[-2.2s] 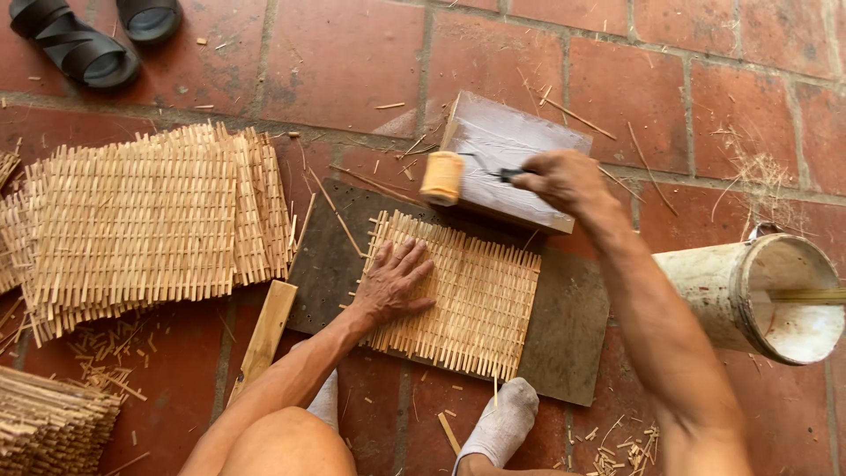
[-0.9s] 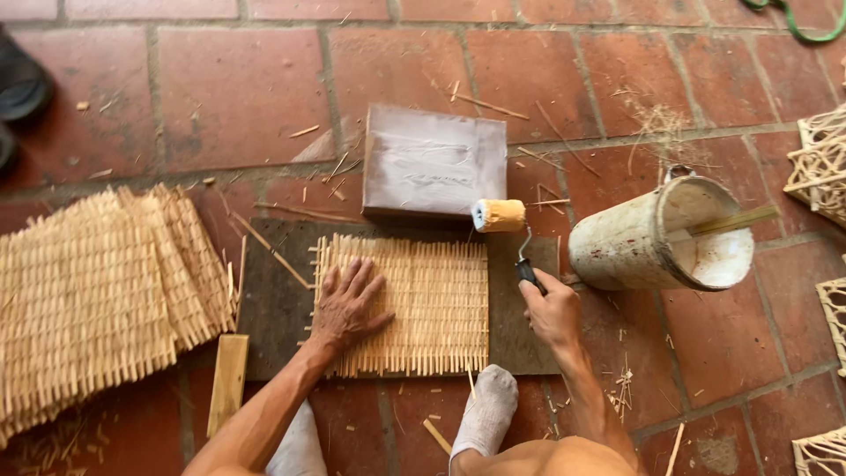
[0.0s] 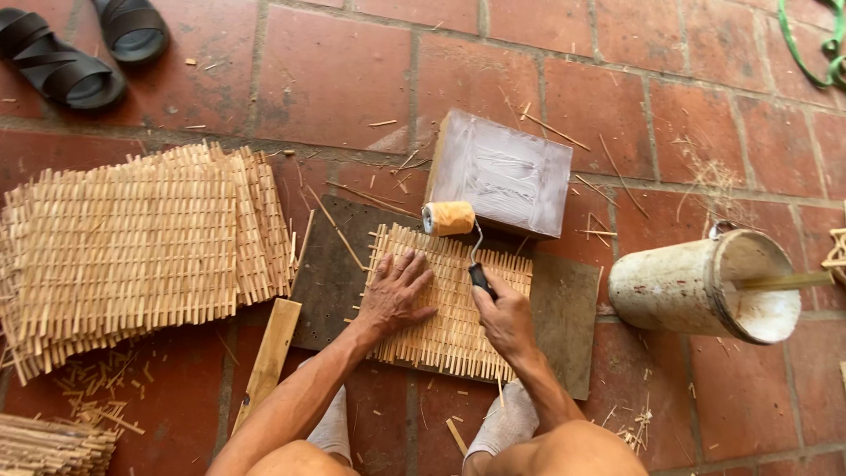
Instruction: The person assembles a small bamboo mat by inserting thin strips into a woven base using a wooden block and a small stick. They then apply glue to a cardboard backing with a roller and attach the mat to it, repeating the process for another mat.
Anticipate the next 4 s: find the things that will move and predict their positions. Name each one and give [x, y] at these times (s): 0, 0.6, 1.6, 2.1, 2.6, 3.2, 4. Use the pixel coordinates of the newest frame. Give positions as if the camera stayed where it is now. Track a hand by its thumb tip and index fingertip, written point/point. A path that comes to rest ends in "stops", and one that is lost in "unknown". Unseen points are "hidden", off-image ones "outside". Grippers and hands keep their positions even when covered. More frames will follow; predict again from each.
small paint roller with black handle: [451, 218] [548, 219] [544, 202] [509, 184] [508, 168] [571, 183] [486, 128]
right hand: [475, 287]/[474, 270] [616, 239]/[615, 226] [603, 216]/[607, 204] [568, 190]/[569, 187] [564, 178]/[566, 171] [629, 186]/[640, 185] [542, 132]/[548, 136]

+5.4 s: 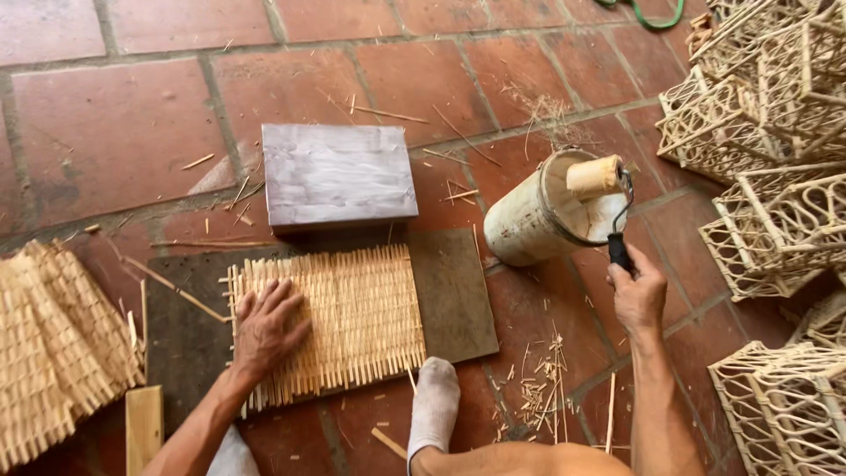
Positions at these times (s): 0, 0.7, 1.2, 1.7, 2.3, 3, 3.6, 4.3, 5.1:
small paint roller with black handle: [596, 177] [576, 224] stops
woven bamboo mat: [330, 323] [330, 323] [330, 323] [343, 307] [328, 295] [302, 214] [313, 186] [323, 181] [323, 190]
left hand: [311, 324]/[300, 294] [237, 233]/[237, 227] [211, 324]/[200, 319] [219, 334]/[221, 330] [190, 325]/[242, 335] [196, 215]/[195, 204] [223, 181]/[220, 172] [250, 190]/[233, 183] [261, 196]/[256, 198]
right hand: [611, 265]/[620, 244] [493, 245]/[491, 235] [428, 294]/[426, 291] [418, 280]/[414, 278] [450, 300]/[440, 289] [402, 217]/[397, 203] [404, 195]/[401, 185] [405, 190]/[404, 186] [410, 207]/[410, 202]

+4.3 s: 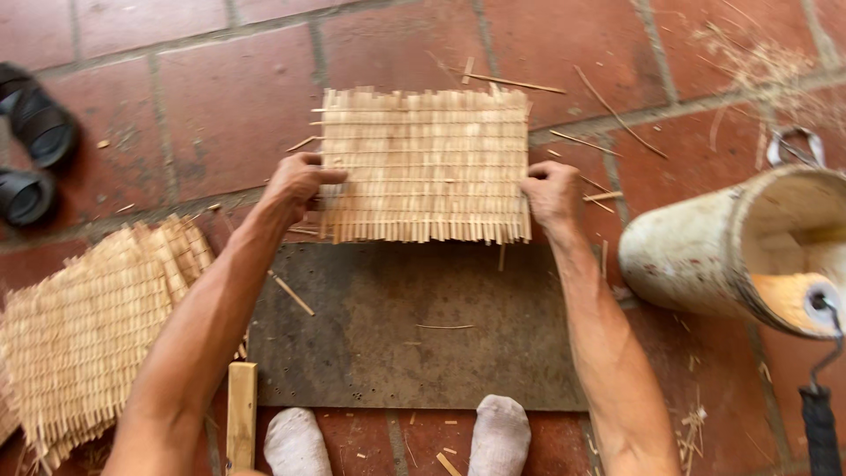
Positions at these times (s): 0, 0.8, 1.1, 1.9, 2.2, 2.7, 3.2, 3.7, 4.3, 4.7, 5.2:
woven bamboo mat: [424, 165] [422, 178] [412, 237] [424, 231] [433, 221] [418, 233] [398, 268] [320, 281] [123, 248] outside outside
left hand: [346, 174]/[333, 161] [354, 183]/[351, 182] [344, 241]/[341, 240] [356, 245]/[357, 240] [353, 244]/[353, 240] [302, 281]/[307, 271] [262, 341]/[267, 327] [173, 349]/[177, 323] outside outside outside
right hand: [523, 180]/[524, 173] [526, 202]/[528, 195] [515, 261]/[518, 251] [524, 247]/[532, 242] [543, 241]/[552, 233] [590, 256]/[600, 244] [588, 275]/[597, 267] [594, 312]/[608, 284] [534, 174]/[550, 147] outside outside

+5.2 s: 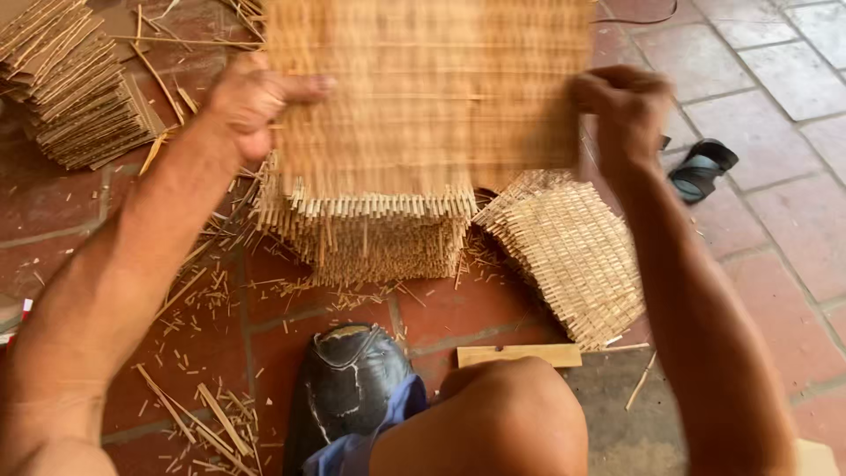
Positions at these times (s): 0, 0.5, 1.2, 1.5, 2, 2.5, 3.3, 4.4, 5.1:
woven bamboo mat: [430, 86] [362, 140] [366, 153] [365, 150] [366, 153] [365, 156] [369, 162] [369, 161] [378, 168]
left hand: [328, 93]/[322, 77] [296, 146]/[286, 139] [307, 162]/[304, 158] [310, 159]/[282, 158] [313, 152]/[346, 141] [395, 176]/[369, 136] [370, 170]/[369, 144] [393, 192]/[386, 139] [398, 187]/[384, 137]
right hand: [580, 84]/[576, 79] [466, 145]/[468, 147] [461, 155]/[466, 156] [458, 152]/[465, 155] [460, 157]/[468, 160] [457, 159]/[466, 162] [384, 152]/[400, 123] [387, 154]/[427, 123] [613, 161]/[609, 137]

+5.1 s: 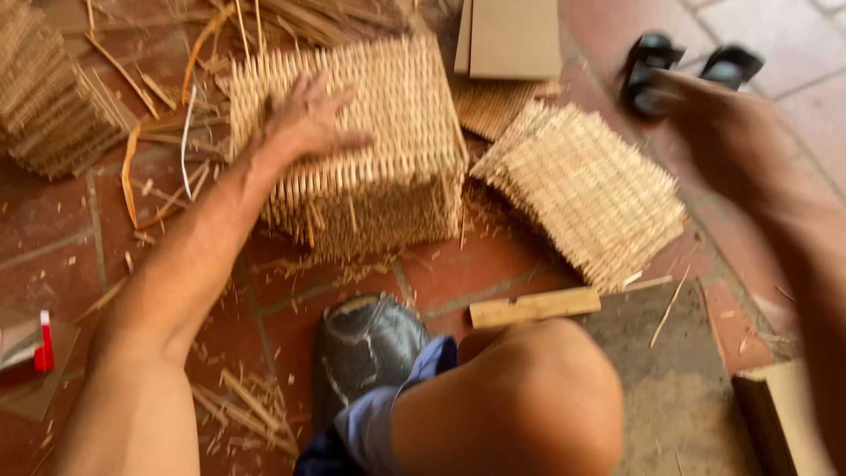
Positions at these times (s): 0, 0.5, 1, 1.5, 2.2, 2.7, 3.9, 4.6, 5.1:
woven bamboo mat: [592, 196] [592, 196] [592, 196] [592, 196] [585, 208] [658, 240] [647, 467] stops
flat wooden block: [534, 308] [534, 308] [534, 308] [534, 308] [534, 308] [534, 308] [534, 308] [565, 357] outside
left hand: [374, 143]/[353, 86] [580, 350]/[567, 339] [559, 403]/[557, 397] [530, 181]/[510, 173] [562, 174]/[528, 134] [624, 184]/[632, 162] [603, 383]/[610, 370] [511, 341]/[515, 310] [631, 475]/[664, 468]
right hand: [619, 70]/[612, 42] outside outside outside outside outside outside outside outside

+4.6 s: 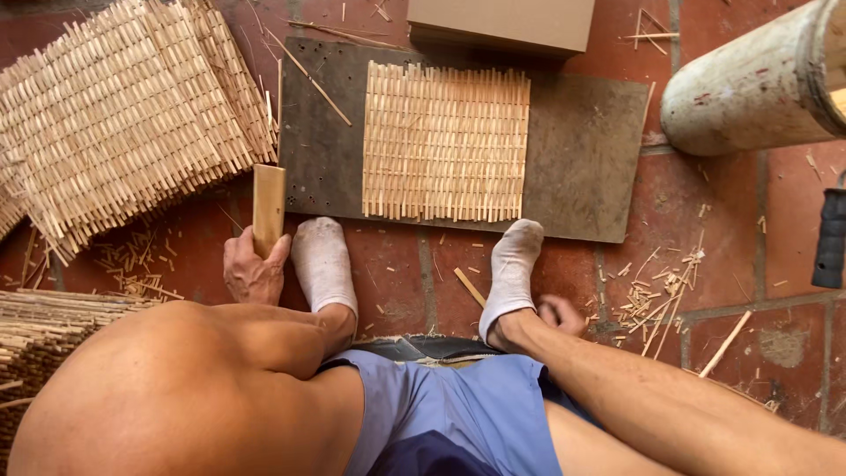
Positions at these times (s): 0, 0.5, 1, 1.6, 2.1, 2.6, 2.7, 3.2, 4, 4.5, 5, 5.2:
flat wooden block: [267, 218] [441, 147] [446, 145] [446, 143] [446, 152] [445, 155] [444, 155] [445, 152] stops
small flat bamboo stick: [471, 287] [476, 295] [485, 295] [651, 230] [576, 78] [558, 82] [561, 78] [522, 79] [491, 80] [469, 67] [442, 76] [434, 69]
left hand: [291, 240]/[257, 224] [452, 162]/[452, 127] [456, 178]/[455, 145] [446, 172]/[452, 151] [455, 174]/[459, 153] [449, 192]/[454, 167] [449, 191]/[455, 166] [452, 190]/[458, 164] [454, 190]/[460, 164] stops
right hand: [531, 292]/[530, 283] [517, 247]/[517, 242] [518, 243]/[522, 236] [516, 157]/[533, 129] [555, 77]/[547, 85] [536, 93]/[530, 94] [539, 92]/[532, 93] [509, 89]/[504, 91] [480, 89]/[474, 94] [466, 81]/[461, 81] [440, 83]/[435, 87] [439, 81]/[433, 82]

